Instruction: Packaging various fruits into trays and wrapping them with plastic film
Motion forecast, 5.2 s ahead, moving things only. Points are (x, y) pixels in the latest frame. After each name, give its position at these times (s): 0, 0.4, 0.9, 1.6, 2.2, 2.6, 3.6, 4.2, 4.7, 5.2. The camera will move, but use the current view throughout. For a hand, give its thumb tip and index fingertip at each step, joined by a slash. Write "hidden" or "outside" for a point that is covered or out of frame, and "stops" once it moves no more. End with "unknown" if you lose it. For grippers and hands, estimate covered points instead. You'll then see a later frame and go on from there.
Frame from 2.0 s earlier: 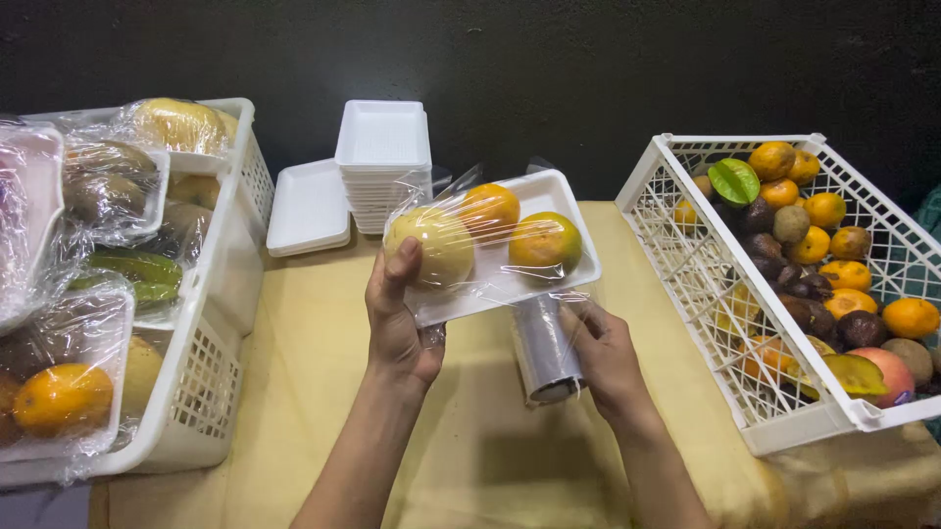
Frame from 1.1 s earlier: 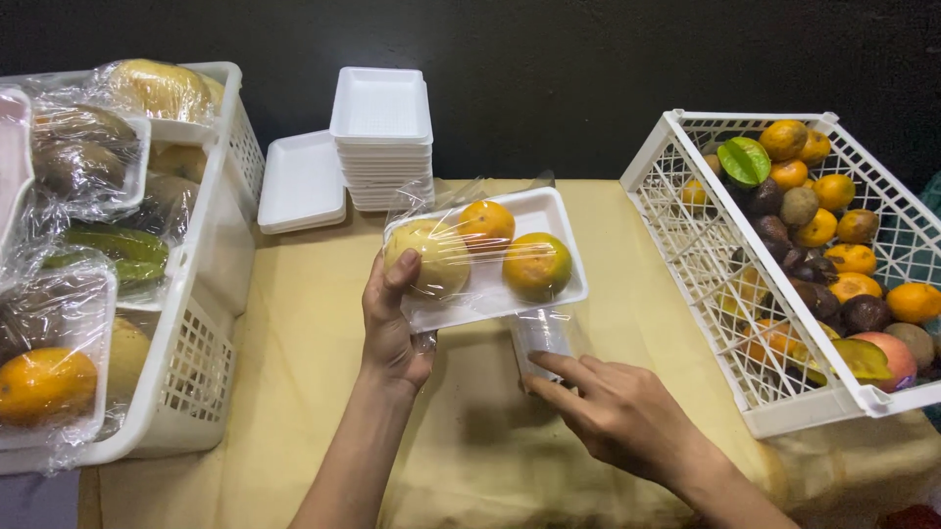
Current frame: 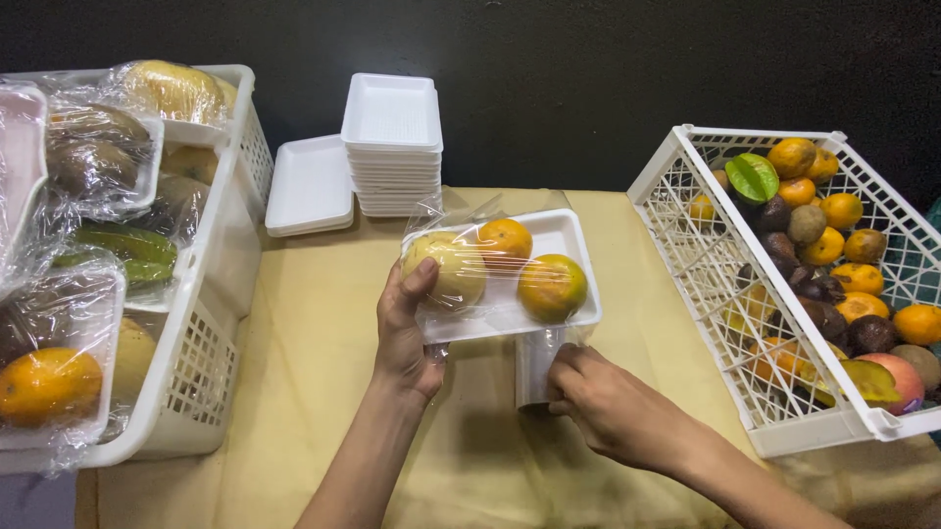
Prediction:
roll of plastic cling film: (540, 338) (535, 338) (536, 341) (538, 332) (539, 338) (540, 345) (546, 342) (542, 348) (543, 349) (529, 357)
left hand: (432, 264)/(436, 243) (422, 263)/(437, 244) (416, 263)/(431, 247) (406, 255)/(427, 235) (402, 258)/(422, 238) (421, 264)/(439, 241) (421, 259)/(448, 247) (412, 257)/(438, 243) (420, 261)/(444, 248) (396, 250)/(424, 236)
right hand: (556, 404)/(561, 403) (563, 399)/(573, 401) (559, 411)/(555, 397) (552, 403)/(542, 396) (560, 426)/(576, 398) (563, 415)/(568, 407) (586, 421)/(590, 419) (557, 405)/(555, 390) (560, 406)/(554, 391) (655, 274)/(649, 239)

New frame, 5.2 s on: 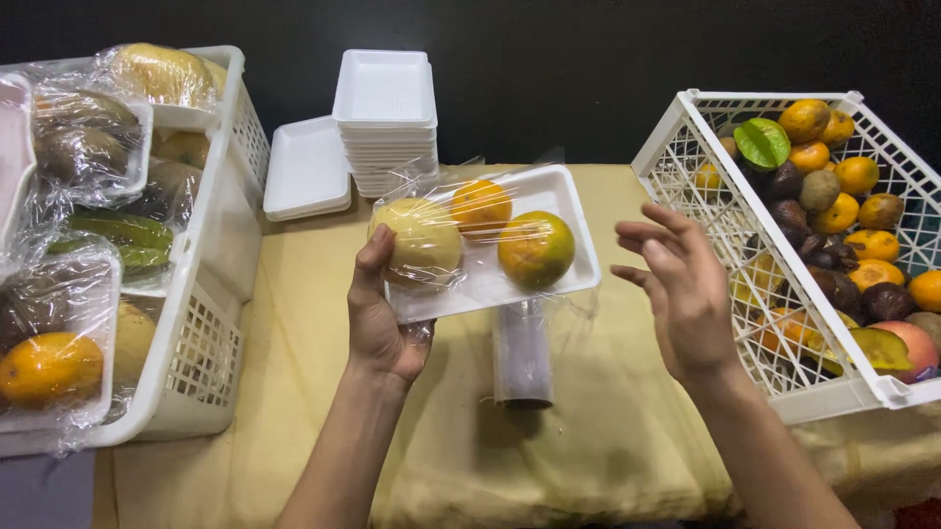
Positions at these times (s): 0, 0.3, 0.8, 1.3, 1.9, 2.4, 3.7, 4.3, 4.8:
white foam tray with a pear and two oranges: (488, 244) (487, 249) (499, 257) (508, 260) (525, 256) (584, 254) (508, 300) (468, 313) (470, 313)
roll of plastic cling film: (520, 323) (520, 323) (520, 323) (520, 323) (492, 342) (442, 310) (365, 251) (369, 261) (411, 269)
left hand: (383, 228)/(413, 215) (392, 237)/(417, 215) (407, 248)/(440, 230) (386, 239)/(469, 235) (495, 315)/(474, 292) (443, 291)/(418, 268) (377, 253)/(388, 222) (396, 269)/(382, 231) (388, 257)/(395, 236)
right hand: (648, 246)/(644, 211) (559, 204)/(529, 207) (546, 237)/(528, 215) (567, 240)/(551, 230) (595, 242)/(579, 236) (663, 227)/(628, 232) (545, 282)/(541, 268) (497, 296)/(525, 267) (419, 251)/(425, 266)

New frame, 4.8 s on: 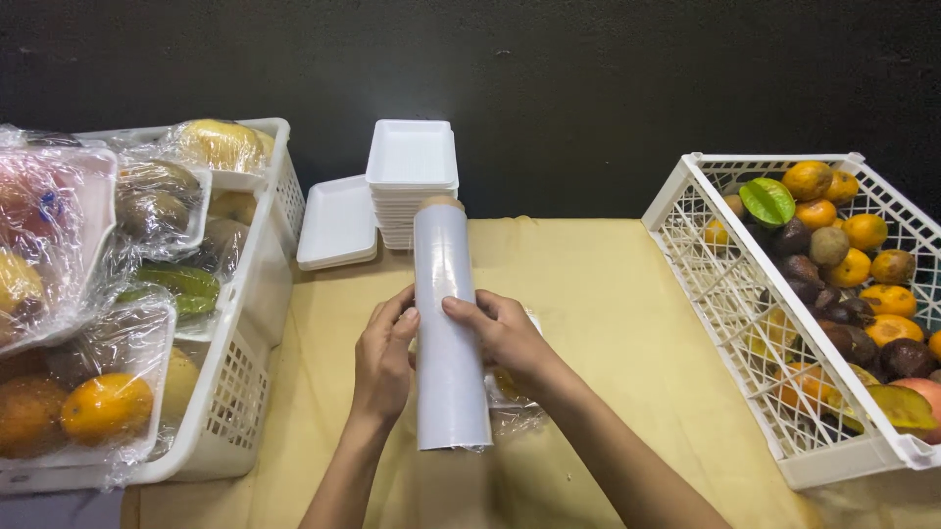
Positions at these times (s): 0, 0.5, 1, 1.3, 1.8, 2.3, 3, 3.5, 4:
roll of plastic cling film: (447, 323) (497, 318) (570, 323) (597, 329) (628, 330) (622, 331) (619, 328) (617, 331) (615, 323)
left hand: (417, 306)/(423, 285) (448, 331)/(454, 289) (463, 340)/(469, 298) (465, 341)/(471, 300) (467, 341)/(473, 302) (472, 338)/(471, 301) (595, 412)/(598, 412) (587, 414)/(590, 423) (593, 407)/(593, 416)
right hand: (445, 300)/(449, 313) (486, 289)/(491, 294) (551, 315)/(569, 292) (577, 328)/(588, 299) (601, 303)/(629, 269) (615, 293)/(624, 272) (619, 291)/(618, 269) (614, 292)/(610, 273) (607, 295)/(640, 259)

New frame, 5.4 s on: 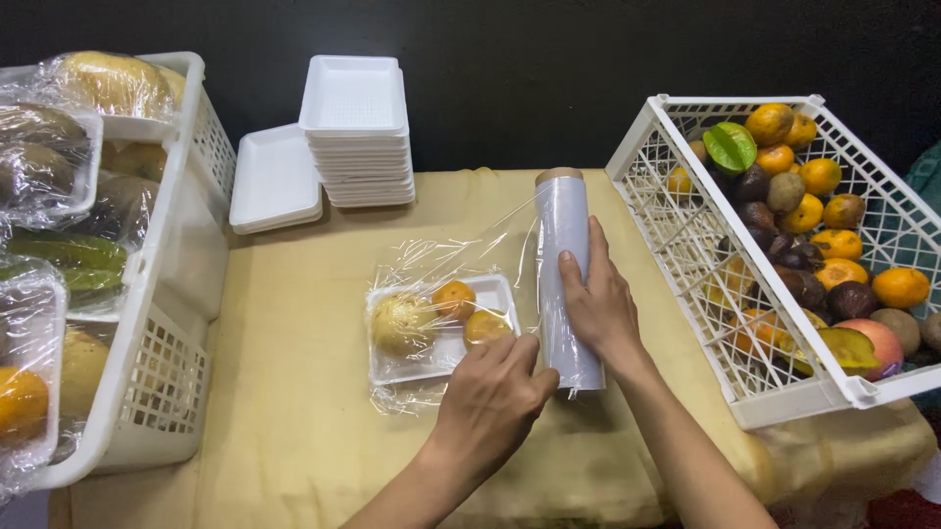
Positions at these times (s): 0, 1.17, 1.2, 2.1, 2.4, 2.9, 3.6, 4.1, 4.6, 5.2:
roll of plastic cling film: (568, 281) (603, 289) stops
left hand: (533, 368)/(530, 388) (540, 317)/(540, 265) (540, 317)/(540, 265) (568, 333)/(564, 270) (570, 281)/(573, 260) (555, 288)/(586, 280) (556, 282)/(575, 267) (564, 282)/(573, 267) (602, 329)/(600, 282) (625, 368)/(593, 335)
right hand: (568, 254)/(595, 217) (585, 267)/(600, 228) (584, 269)/(599, 230) (608, 269)/(599, 244) (611, 267)/(602, 240) (608, 267)/(600, 240) (616, 284)/(589, 282) (622, 286)/(606, 298) (606, 275)/(613, 242) (601, 273)/(610, 241)

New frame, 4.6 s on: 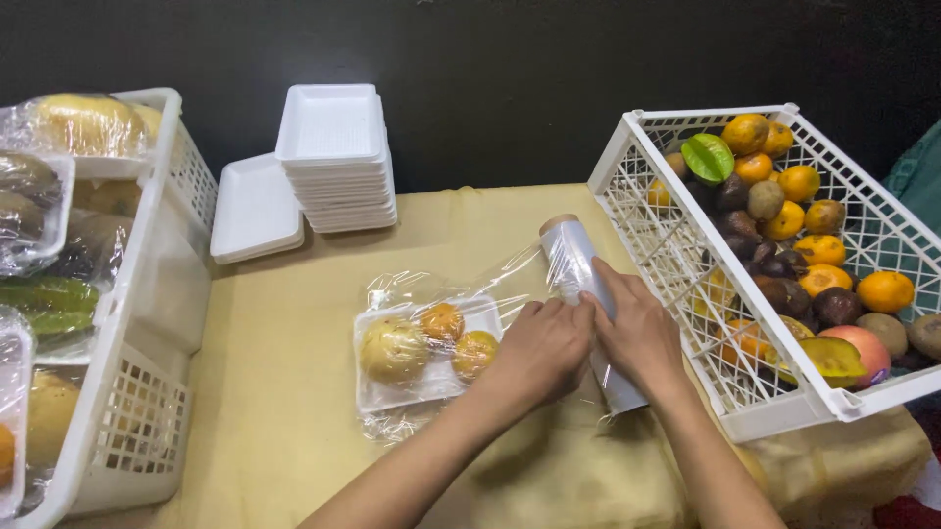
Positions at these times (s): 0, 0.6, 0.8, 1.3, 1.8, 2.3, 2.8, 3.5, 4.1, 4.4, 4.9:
roll of plastic cling film: (594, 314) (592, 314) (592, 313) (593, 315) (601, 315) (602, 314) (597, 313) (597, 313) (632, 310) (647, 320) (668, 316)
left hand: (587, 352)/(583, 304) (610, 392)/(578, 358) (597, 391)/(592, 390) (570, 412)/(575, 415) (592, 498)/(624, 494) (565, 282)/(573, 274) (514, 240)/(522, 239) (532, 233)/(539, 229) (510, 202)/(519, 186) (515, 210)/(525, 196) (493, 247)/(473, 243)
right hand: (587, 297)/(594, 262) (583, 295)/(591, 262) (583, 296)/(591, 261) (583, 296)/(593, 261) (595, 291)/(602, 259) (595, 295)/(588, 262) (596, 294)/(586, 263) (594, 291)/(586, 261) (626, 287)/(620, 254) (635, 301)/(628, 272) (525, 285)/(532, 280)

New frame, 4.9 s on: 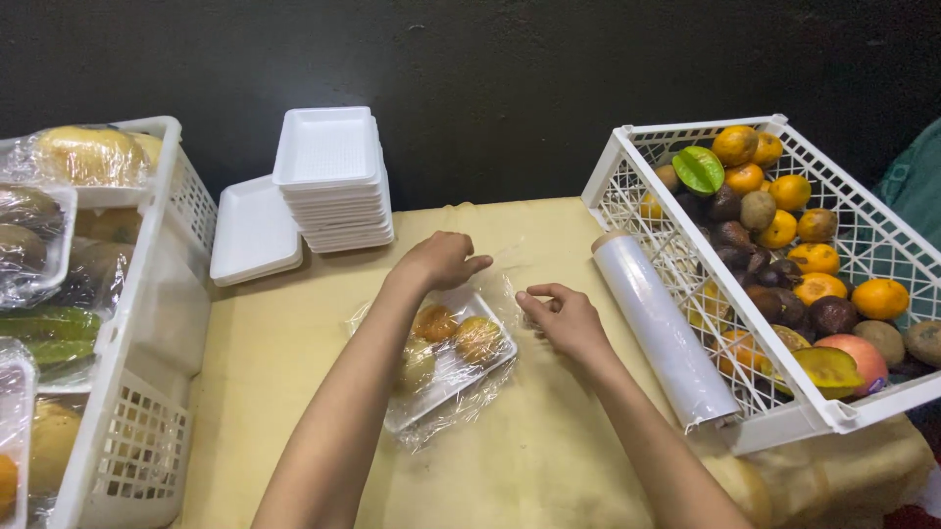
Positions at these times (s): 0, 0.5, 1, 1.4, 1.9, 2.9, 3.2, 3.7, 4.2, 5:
white foam tray with a pear and two oranges: (438, 354) (437, 356) (436, 358) (435, 359) (436, 357) (437, 365) (436, 367) (432, 374) (444, 379) (456, 384)
left hand: (488, 264)/(469, 260) (488, 271)/(481, 275) (490, 279)/(479, 291) (494, 270)/(482, 279) (489, 276)/(478, 285) (474, 268)/(483, 263) (461, 271)/(479, 252) (476, 274)/(492, 257) (420, 272)/(422, 269) (413, 320)/(419, 316)
right hand: (520, 301)/(527, 295) (530, 312)/(530, 305) (540, 310)/(539, 303) (546, 318)/(548, 311) (545, 314)/(547, 313) (517, 342)/(512, 325) (532, 355)/(522, 323) (457, 347)/(483, 295) (470, 367)/(486, 307) (494, 313)/(499, 324)

